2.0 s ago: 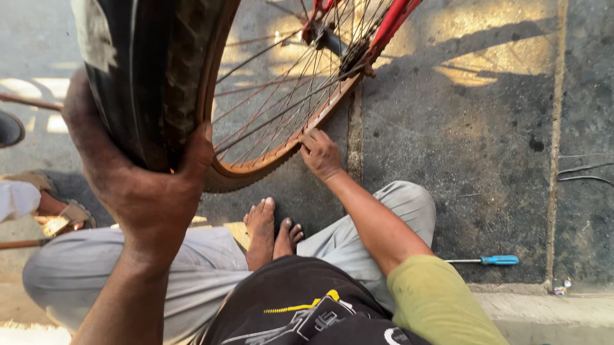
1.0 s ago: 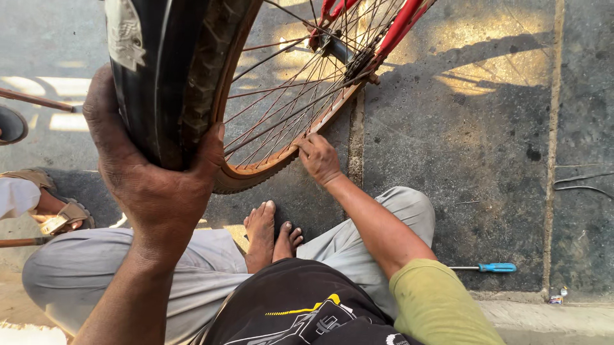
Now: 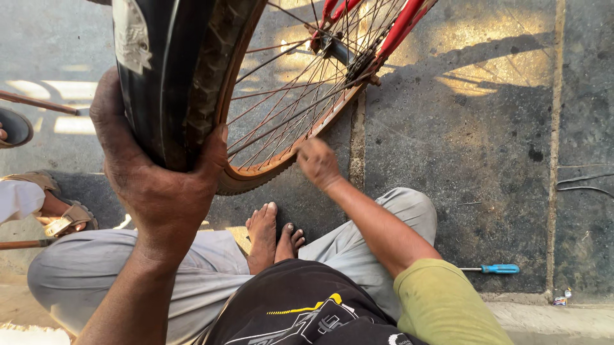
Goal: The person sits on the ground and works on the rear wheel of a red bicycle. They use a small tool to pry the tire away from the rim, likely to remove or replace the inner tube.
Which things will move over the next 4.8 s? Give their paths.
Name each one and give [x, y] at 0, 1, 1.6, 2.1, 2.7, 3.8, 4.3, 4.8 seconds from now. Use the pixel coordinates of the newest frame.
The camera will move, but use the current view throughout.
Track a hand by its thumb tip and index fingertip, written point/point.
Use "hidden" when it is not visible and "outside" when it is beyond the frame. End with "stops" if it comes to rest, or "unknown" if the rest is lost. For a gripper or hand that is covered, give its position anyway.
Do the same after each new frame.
small hand tool: [296, 147] [293, 146] [302, 141] [303, 139] [315, 136] [313, 134] [314, 137] [311, 140]
left hand: [222, 133]/[127, 93] [217, 140]/[123, 94] [213, 138]/[111, 88] [216, 136]/[115, 88] [223, 131]/[127, 89] [220, 132]/[127, 91] [219, 132]/[121, 85] [217, 133]/[122, 91]
right hand: [301, 151]/[299, 150] [294, 155]/[292, 151] [305, 149]/[303, 142] [307, 149]/[305, 142] [311, 138]/[312, 140] [305, 139]/[308, 140] stops

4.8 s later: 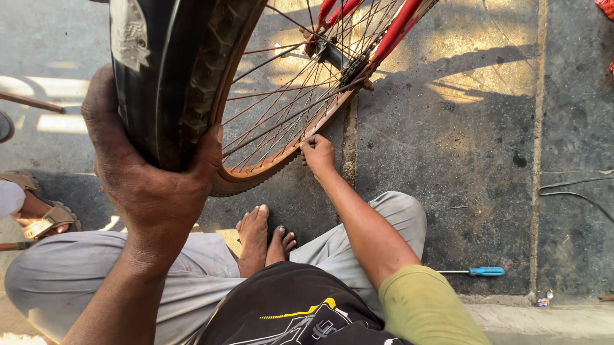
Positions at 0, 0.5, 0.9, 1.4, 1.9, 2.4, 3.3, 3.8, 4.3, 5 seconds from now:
red bicycle: [330, 54] [327, 55] [331, 57] [323, 63] [326, 56] [327, 57] [330, 59] [325, 60] [321, 62] [317, 57]
small hand tool: [307, 142] [300, 146] [294, 151] [288, 157] [285, 154] [285, 154] [285, 151] [287, 150] [290, 150] [284, 150]
left hand: [218, 133]/[125, 89] [218, 130]/[128, 87] [219, 126]/[129, 82] [222, 124]/[123, 82] [222, 121]/[123, 77] [221, 123]/[128, 74] [227, 119]/[128, 74] [224, 120]/[128, 78] [222, 122]/[121, 79] [217, 120]/[114, 79]
right hand: [302, 142]/[303, 145] [296, 149]/[295, 148] [291, 154]/[290, 157] [281, 159]/[284, 163] [280, 159]/[281, 159] [279, 156]/[280, 159] [280, 154]/[282, 156] [280, 152]/[283, 154] [283, 152]/[285, 154] [277, 153]/[279, 155]

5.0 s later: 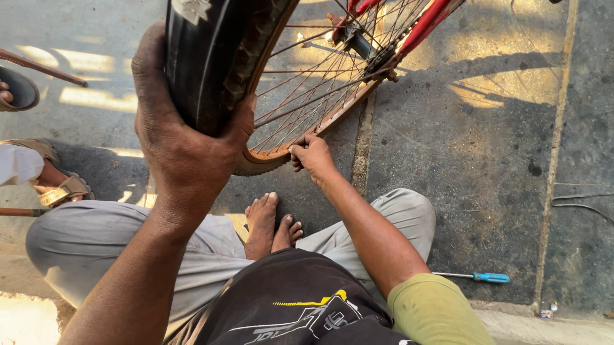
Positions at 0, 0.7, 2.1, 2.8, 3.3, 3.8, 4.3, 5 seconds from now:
red bicycle: [359, 43] [359, 40] hidden [357, 53] [320, 92] [343, 47] [382, 53] [379, 51]
small hand tool: [297, 145] [298, 146] hidden hidden hidden [309, 131] [319, 125] [330, 119]
right hand: [291, 146]/[293, 149] [299, 149]/[299, 149] [329, 149]/[319, 138] [356, 151]/[349, 148] [328, 160]/[328, 157] [309, 135]/[310, 129] [321, 127]/[323, 127] [327, 120]/[332, 124]

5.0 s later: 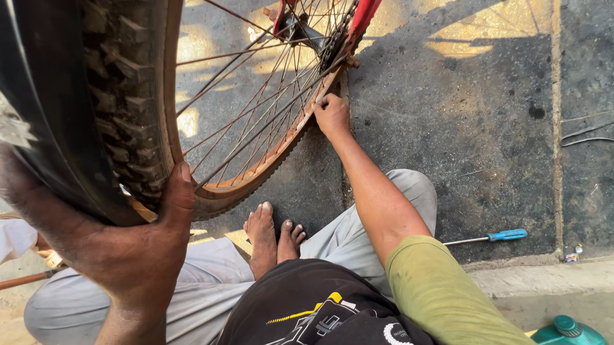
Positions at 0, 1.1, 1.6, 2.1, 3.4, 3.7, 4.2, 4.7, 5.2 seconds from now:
red bicycle: [308, 35] [300, 34] [302, 38] [302, 36] [300, 40] [299, 39] [300, 35] [298, 36] [295, 36]
small hand tool: [319, 104] [323, 104] [324, 106] [321, 109] [321, 109] [324, 107] [317, 112] [313, 117] [309, 120]
left hand: [180, 188]/[34, 185] [186, 185]/[33, 166] [190, 186]/[37, 164] [188, 184]/[36, 160] [188, 187]/[41, 163] [184, 183]/[38, 164] [184, 183]/[35, 164] [181, 183]/[30, 162] [180, 179]/[34, 159]
right hand: [316, 106]/[322, 109] [322, 107]/[323, 109] [320, 107]/[324, 110] [321, 111]/[323, 114] [317, 113]/[320, 115] [318, 110]/[323, 114] [313, 117]/[315, 118] [310, 121]/[312, 123] [307, 126]/[308, 127]

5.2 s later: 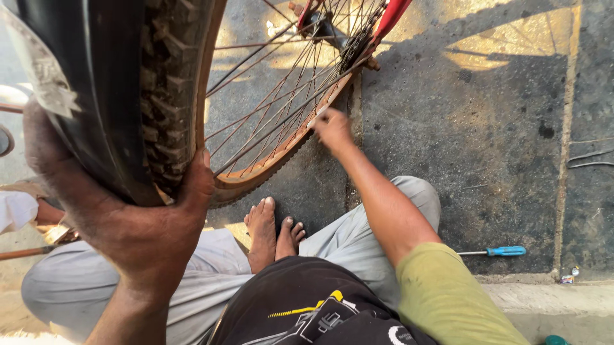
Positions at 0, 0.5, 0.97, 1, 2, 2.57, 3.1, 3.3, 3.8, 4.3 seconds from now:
small hand tool: [318, 117] [319, 117] [315, 122] [313, 125] [311, 128] [312, 124] [310, 126] [310, 127] [311, 126] [316, 127]
left hand: [197, 168]/[60, 139] [197, 166]/[58, 137] [194, 163]/[60, 132] [194, 163]/[59, 132] [194, 158]/[59, 124] [197, 151]/[60, 122] [201, 148]/[66, 116] [202, 147]/[67, 118] [202, 148]/[73, 110] [195, 147]/[61, 111]
right hand: [315, 123]/[315, 124] [316, 123]/[315, 124] [307, 131]/[309, 130] [308, 132]/[310, 130] [305, 131]/[306, 131] [305, 127]/[307, 131] [304, 132]/[304, 132] [305, 133]/[306, 134] [305, 131]/[306, 134] [315, 129]/[314, 127]

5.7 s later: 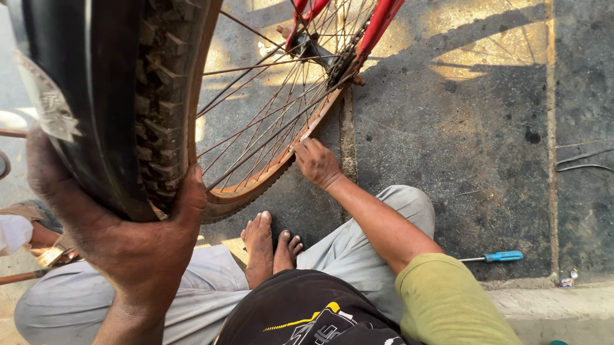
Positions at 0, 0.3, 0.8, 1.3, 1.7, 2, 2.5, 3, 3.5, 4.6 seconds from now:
small hand tool: [296, 146] [295, 146] [297, 144] [304, 137] [299, 142] [314, 133] [309, 131] [305, 128] [304, 132] [309, 126]
left hand: [192, 183]/[58, 159] [191, 180]/[60, 157] [193, 176]/[63, 151] [189, 177]/[55, 149] [190, 175]/[58, 147] [187, 174]/[52, 145] [187, 171]/[59, 145] [187, 168]/[58, 143] [183, 176]/[51, 146] [186, 182]/[53, 151]
right hand: [296, 152]/[295, 147] [297, 152]/[294, 149] [301, 150]/[299, 152] [305, 143]/[306, 146] [302, 146]/[304, 154] [315, 133]/[316, 132] [308, 134]/[310, 134] [303, 134]/[304, 134] [303, 133]/[304, 131] [312, 127]/[309, 130]

